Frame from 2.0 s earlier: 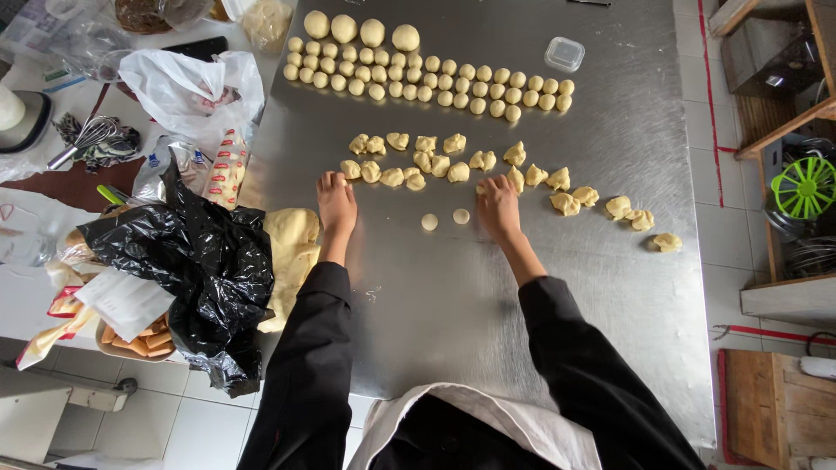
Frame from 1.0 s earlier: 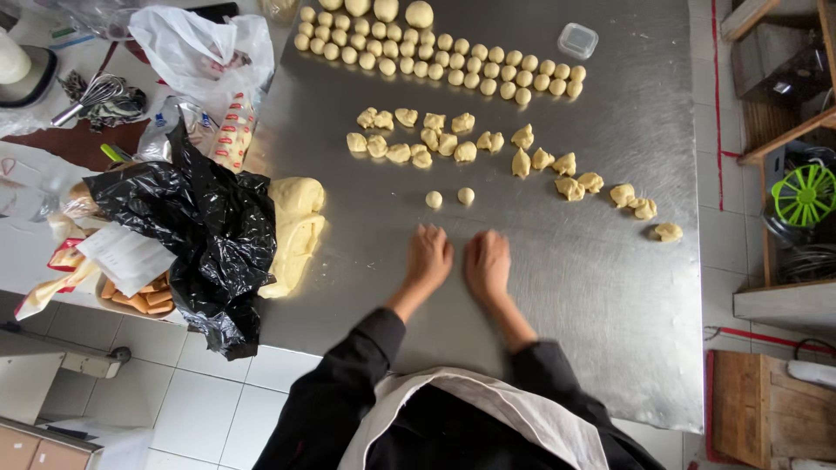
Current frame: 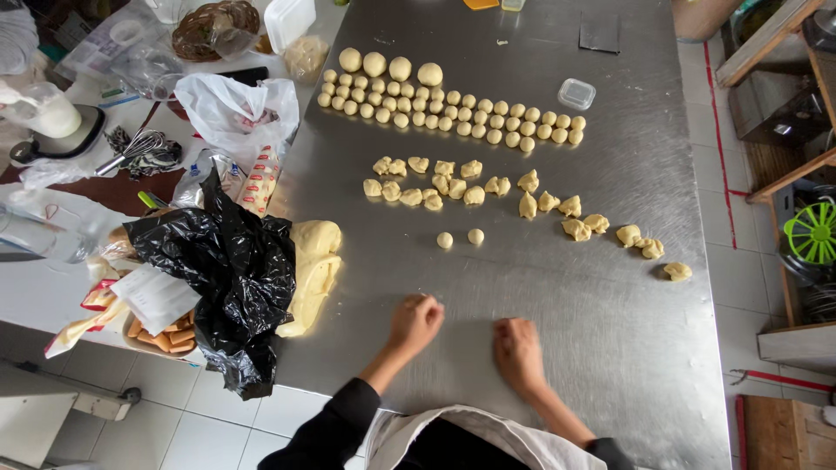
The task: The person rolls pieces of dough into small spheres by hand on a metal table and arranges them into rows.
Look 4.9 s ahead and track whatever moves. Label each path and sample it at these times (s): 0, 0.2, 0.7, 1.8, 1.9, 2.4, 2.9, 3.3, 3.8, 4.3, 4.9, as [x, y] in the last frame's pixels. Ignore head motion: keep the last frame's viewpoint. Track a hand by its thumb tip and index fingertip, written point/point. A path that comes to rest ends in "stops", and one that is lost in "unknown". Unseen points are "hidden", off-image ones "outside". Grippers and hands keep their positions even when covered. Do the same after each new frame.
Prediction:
small dough ball: [426, 313] [426, 271] [441, 277] [417, 310] [397, 294] [413, 274] [424, 258] [420, 253] [422, 249] [435, 194] [416, 217]
small dough ball: [513, 339] [523, 282] [502, 280] [508, 335] [529, 323] [534, 289] [520, 270] [522, 265] [512, 255] [500, 222] [500, 222]
small dough ball: [528, 206] [528, 206] [528, 206] [528, 206] [528, 206] [528, 206] [528, 206] [528, 206] [528, 206] [537, 193] [552, 308]
left hand: [440, 300]/[432, 307] [442, 263]/[434, 273] [454, 270]/[444, 279] [434, 300]/[426, 305] [423, 285]/[413, 291] [433, 269]/[426, 273] [440, 254]/[434, 259] [434, 254]/[429, 259] [424, 253]/[411, 226] [434, 198]/[433, 184] [412, 227]/[409, 223]
right hand: [503, 323]/[502, 318] [504, 277]/[508, 274] [487, 274]/[490, 271] [494, 322]/[495, 313] [512, 307]/[516, 300] [516, 282]/[520, 275] [504, 266]/[506, 260] [505, 264]/[507, 257] [498, 261]/[508, 240] [521, 197]/[528, 189] [535, 308]/[544, 308]

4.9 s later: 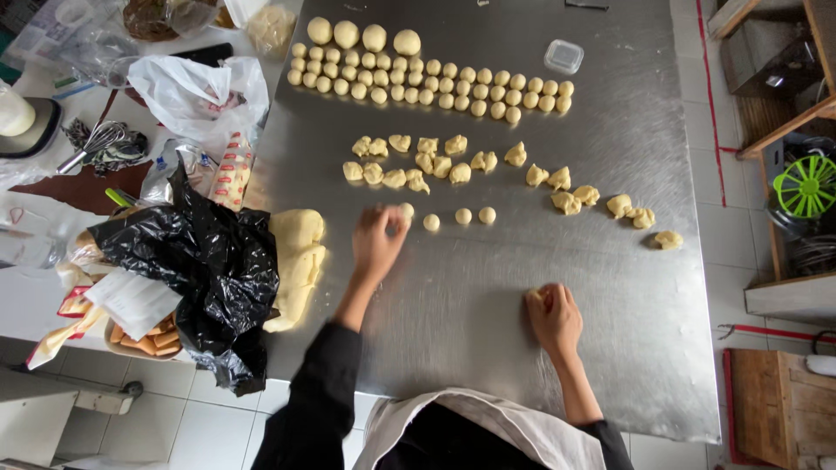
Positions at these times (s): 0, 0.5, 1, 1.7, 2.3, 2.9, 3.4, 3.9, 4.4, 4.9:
small dough ball: [545, 299] [551, 299] [545, 325] [504, 279] [532, 300] [500, 264] [481, 276] [494, 305] [494, 305] [526, 209]
small dough ball: [417, 181] [434, 192] [422, 315] [453, 268] [399, 284] [438, 261] [446, 271] [438, 288] [430, 292] [442, 178]
left hand: [403, 220]/[399, 217] [423, 197]/[421, 195] [432, 309]/[424, 304] [458, 268]/[445, 277] [422, 272]/[414, 279] [449, 254]/[442, 264] [455, 265]/[450, 258] [447, 280]/[448, 277] [446, 296]/[425, 265] [450, 183]/[439, 173]
right hand: [533, 294]/[542, 294] [537, 287]/[560, 276] [525, 309]/[527, 306] [492, 279]/[497, 276] [511, 290]/[512, 281] [483, 263]/[490, 257] [471, 278]/[472, 272] [489, 295]/[487, 288] [482, 314]/[503, 284] [534, 207]/[545, 194]

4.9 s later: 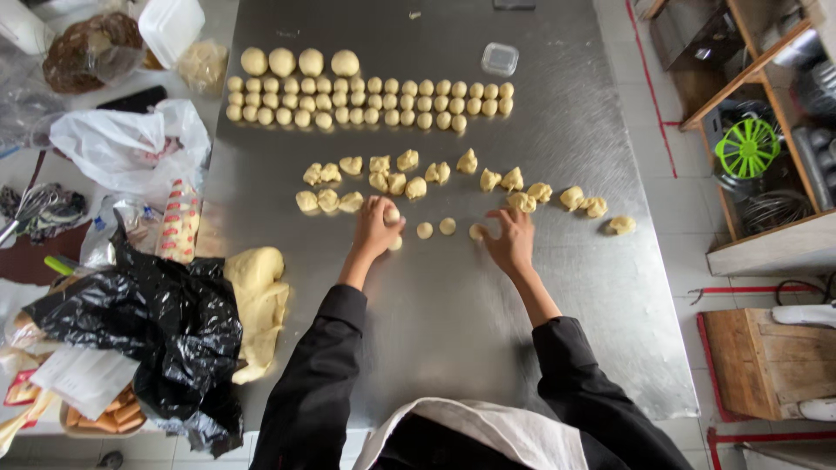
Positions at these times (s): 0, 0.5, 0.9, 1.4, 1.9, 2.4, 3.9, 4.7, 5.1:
small dough ball: [477, 232] [469, 254] stops
small dough ball: [391, 215] [380, 237] stops
small dough ball: [521, 202] [504, 290] [538, 308] [510, 304] [502, 290] [476, 305] [473, 336] stops
small dough ball: [490, 180] [472, 197] [432, 316] [412, 309] [415, 302] [411, 308] [410, 335] stops
left hand: [402, 215]/[390, 207] [473, 205]/[478, 193] [451, 307]/[445, 299] [434, 295]/[423, 295] [433, 287]/[424, 292] [428, 287]/[416, 296] [430, 313]/[419, 329] stops
right hand: [487, 225]/[495, 211] [508, 291]/[512, 280] [512, 289]/[522, 287] [486, 289]/[492, 286] [483, 275]/[488, 273] [463, 290]/[466, 285] [457, 315]/[457, 311] stops

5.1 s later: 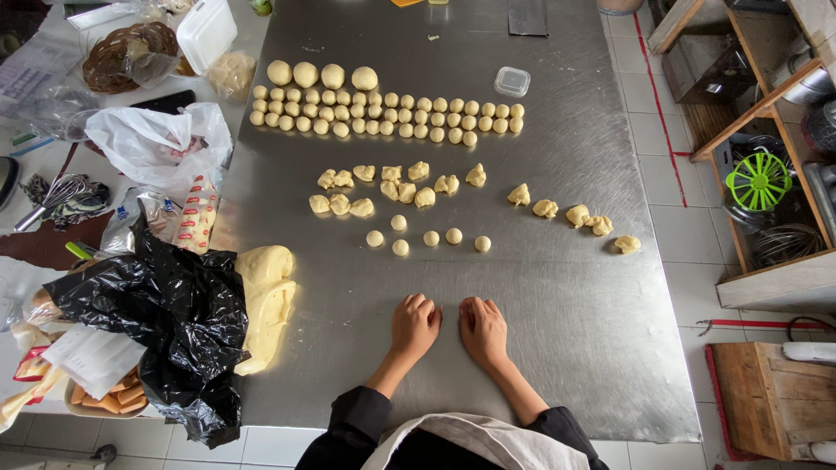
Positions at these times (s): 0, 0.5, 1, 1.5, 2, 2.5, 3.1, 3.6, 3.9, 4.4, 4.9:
small dough ball: [479, 319] [479, 318] [476, 318] [477, 318] [478, 317] [477, 318] [477, 319] [482, 346] [506, 310] [482, 312] [482, 311]
right hand: [464, 310]/[465, 307] [464, 310]/[465, 308] [461, 311]/[462, 308] [462, 311]/[463, 308] [462, 310]/[463, 308] [461, 310]/[462, 308] [462, 312]/[462, 309] [467, 344]/[464, 335] [490, 303]/[491, 297] [465, 303]/[467, 300] [465, 303]/[466, 299]

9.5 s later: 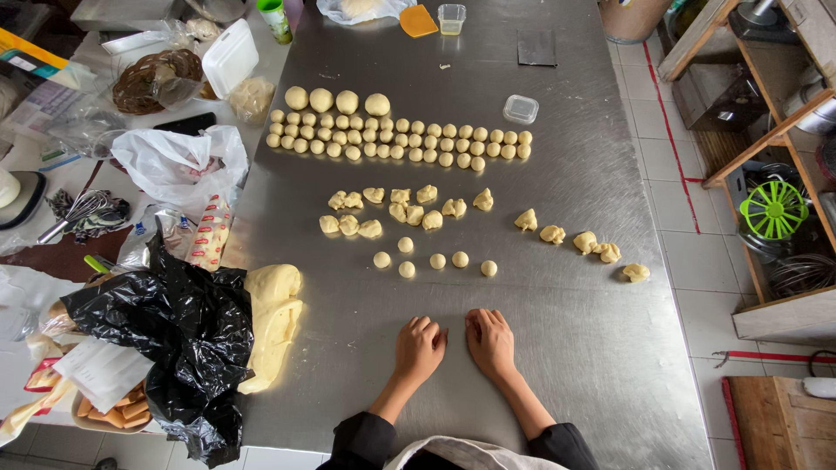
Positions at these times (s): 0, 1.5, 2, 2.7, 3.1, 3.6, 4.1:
small dough ball: [487, 330] [527, 361] [526, 356] [489, 297] [509, 303] [490, 312] [490, 335]
small dough ball: [425, 337] [390, 342] [391, 336] [414, 293] [397, 296] [398, 305] [434, 317]
left hand: [444, 330]/[432, 344] [418, 334]/[408, 338] [417, 330]/[406, 338] [430, 287]/[423, 295] [416, 292]/[408, 299] [416, 302]/[409, 308] [438, 321]/[426, 295]
right hand: [470, 321]/[470, 319] [502, 354]/[504, 346] [505, 349]/[505, 342] [477, 298]/[480, 290] [491, 305]/[493, 294] [479, 314]/[478, 304] [488, 341]/[496, 317]

